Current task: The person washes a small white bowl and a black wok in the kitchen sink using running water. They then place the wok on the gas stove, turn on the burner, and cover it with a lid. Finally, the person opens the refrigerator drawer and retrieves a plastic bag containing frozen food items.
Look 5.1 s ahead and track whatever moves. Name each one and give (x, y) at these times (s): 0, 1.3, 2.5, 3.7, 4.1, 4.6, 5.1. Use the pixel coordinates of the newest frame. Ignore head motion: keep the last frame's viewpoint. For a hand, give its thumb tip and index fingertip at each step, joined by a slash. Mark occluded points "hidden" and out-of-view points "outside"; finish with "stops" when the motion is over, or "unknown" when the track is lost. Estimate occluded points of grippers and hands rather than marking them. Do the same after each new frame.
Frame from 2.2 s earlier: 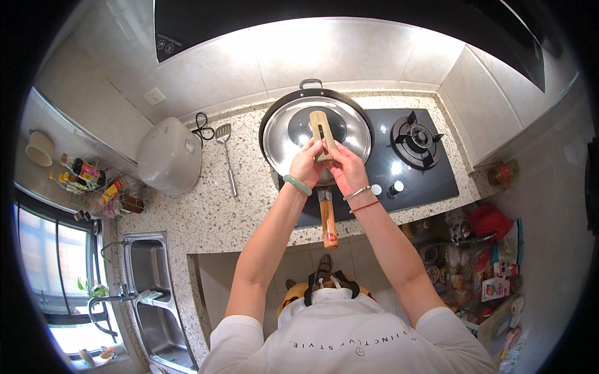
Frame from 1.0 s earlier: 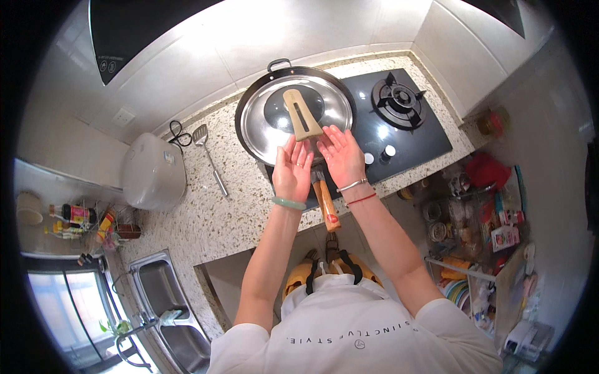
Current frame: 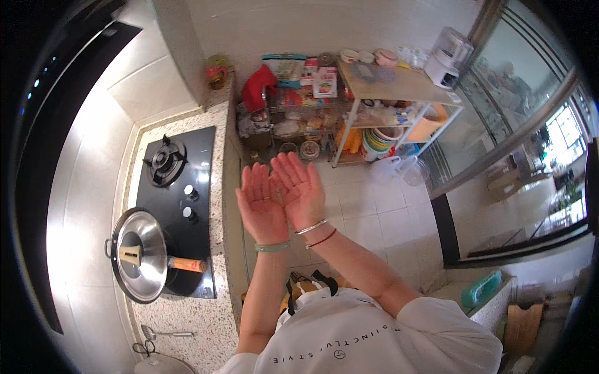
left hand: (236, 190)/(248, 168) (513, 196)/(516, 200) (547, 187)/(549, 192) (536, 222)/(534, 228) (533, 229)/(529, 232) (529, 238)/(523, 235) (533, 235)/(529, 229)
right hand: (313, 163)/(290, 154) (525, 238)/(525, 225) (554, 213)/(553, 208) (533, 234)/(533, 234) (529, 239)/(529, 236) stops

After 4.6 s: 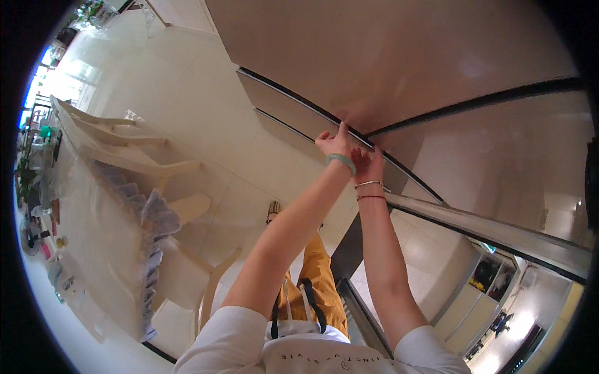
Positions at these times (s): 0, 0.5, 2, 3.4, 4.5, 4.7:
freezer drawer: (328, 134) (329, 134) (319, 163) stops
plastic bag of white frozen dumplings: hidden hidden (303, 127) (321, 132) (433, 273) (456, 302)
left hand: (344, 122)/(325, 132) (348, 123)/(309, 128) (306, 165)/(305, 153) (324, 122)/(303, 116) (438, 275)/(433, 246) (465, 303)/(465, 275)
right hand: (377, 144)/(366, 153) (375, 140)/(367, 145) (355, 170)/(343, 163) (336, 134)/(341, 132) (450, 274)/(442, 259) (465, 301)/(460, 287)

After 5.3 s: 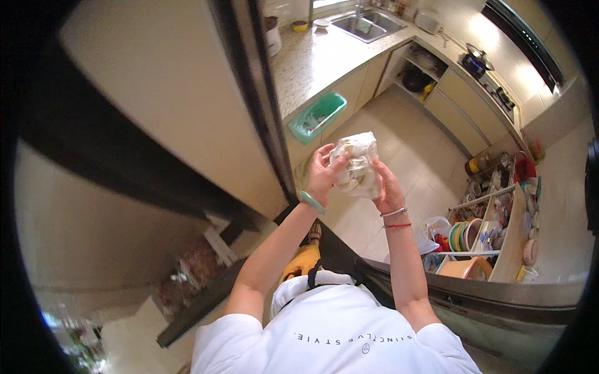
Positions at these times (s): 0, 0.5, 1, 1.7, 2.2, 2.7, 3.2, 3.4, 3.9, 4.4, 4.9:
plastic bag of white frozen dumplings: (356, 165) (377, 101) (393, 68) (372, 45) (359, 46) (357, 47) (355, 44) (355, 44) (355, 44) (355, 44) hidden
left hand: (346, 154)/(334, 146) (364, 84)/(362, 88) (380, 55)/(380, 60) (361, 38)/(360, 41) (349, 42)/(348, 45) (346, 41)/(344, 46) (350, 32)/(350, 30) (345, 37)/(343, 35) (337, 118)/(319, 113) (308, 234)/(287, 228) (230, 301)/(220, 295)
right hand: (378, 161)/(366, 154) (395, 103)/(386, 99) (406, 69)/(399, 67) (378, 43)/(373, 46) (365, 44)/(361, 47) (363, 42)/(359, 46) (370, 26)/(360, 27) (361, 27)/(351, 29) (321, 80)/(313, 91) (278, 175)/(273, 192) (209, 255)/(207, 269)

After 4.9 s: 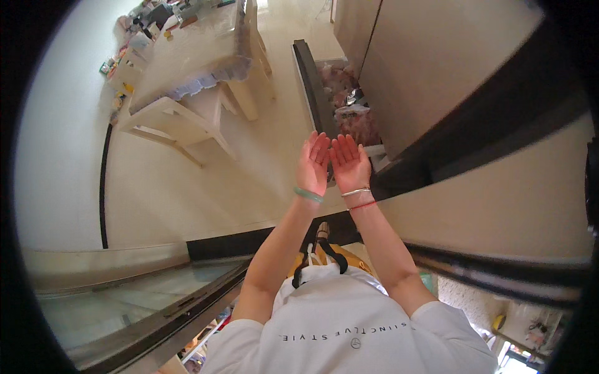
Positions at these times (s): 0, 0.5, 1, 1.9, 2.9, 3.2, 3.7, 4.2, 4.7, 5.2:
small clear bag of frozen food: hidden hidden hidden hidden (342, 83) (341, 81) (336, 108) hidden hidden hidden
left hand: (307, 142)/(317, 133) (324, 97)/(335, 96) (313, 89)/(320, 96) (328, 77)/(334, 79) (340, 77)/(344, 81) (338, 77)/(344, 81) (327, 55)/(332, 55) (323, 64)/(329, 63) stops
right hand: (361, 144)/(348, 135) (369, 115)/(361, 105) (334, 110)/(330, 103) (331, 108)/(334, 113) (349, 87)/(347, 87) (342, 82)/(346, 85) (333, 106)/(337, 107) (337, 100)/(339, 102) (325, 79)/(337, 80) (346, 79)/(346, 80)

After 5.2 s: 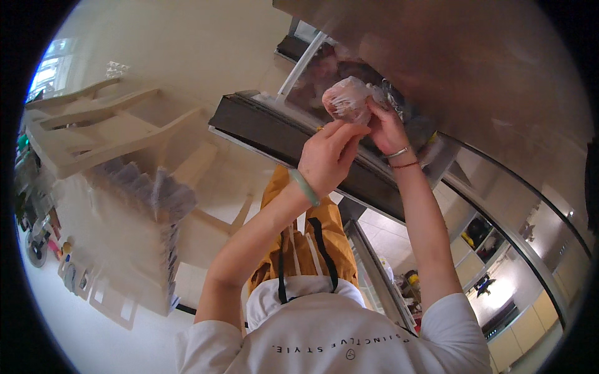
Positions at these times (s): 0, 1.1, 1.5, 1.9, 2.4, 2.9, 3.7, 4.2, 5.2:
knotted plastic bag of pink frozen meat: (349, 100) (388, 126) (386, 132) (397, 140) (401, 149) (400, 154) (404, 159) (393, 176) (368, 231)
left hand: (353, 137)/(365, 129) (367, 126)/(366, 107) (370, 125)/(363, 107) (365, 120)/(376, 116) (371, 130)/(391, 140) (388, 156)/(378, 136) (384, 148)/(383, 134) (369, 165)/(370, 151) (349, 213)/(356, 206)
right hand: (373, 97)/(365, 88) (406, 125)/(381, 114) (400, 141)/(396, 118) (398, 165)/(411, 130) (398, 169)/(416, 140) (415, 162)/(409, 142) (434, 154)/(407, 139) (404, 117)/(382, 107) (394, 214)/(377, 205)

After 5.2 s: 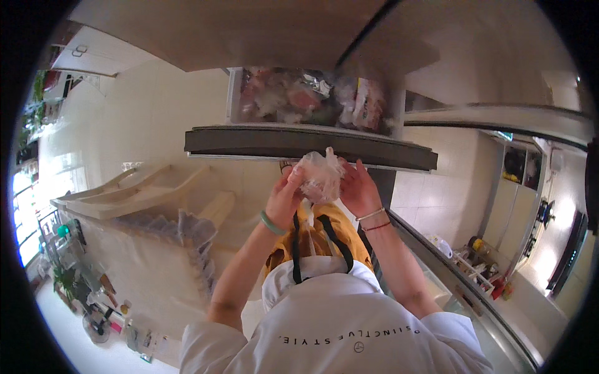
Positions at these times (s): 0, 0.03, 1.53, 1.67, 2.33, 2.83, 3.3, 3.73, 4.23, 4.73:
freezer drawer: (314, 126) (314, 126) (314, 127) (310, 126) (310, 126) (310, 126) (310, 126) (310, 126) (315, 123) (314, 107)
knotted plastic bag of pink frozen meat: (319, 177) (320, 177) (294, 126) (297, 126) (300, 124) (279, 102) (284, 100) (275, 89) (275, 89) hidden
left hand: (297, 170)/(309, 165) (297, 170)/(309, 166) (271, 117)/(282, 115) (275, 117)/(286, 116) (279, 114)/(288, 114) (269, 94)/(270, 92) (273, 95)/(270, 87) (274, 112)/(279, 104) (285, 155)/(293, 159) (282, 122)/(291, 132)
right hand: (360, 161)/(339, 161) (359, 161)/(340, 161) (334, 150)/(315, 151) (337, 141)/(316, 141) (332, 134)/(317, 135) (284, 101)/(285, 95) (289, 104)/(287, 102) (317, 98)/(304, 100) (346, 157)/(333, 163) (348, 128)/(335, 137)

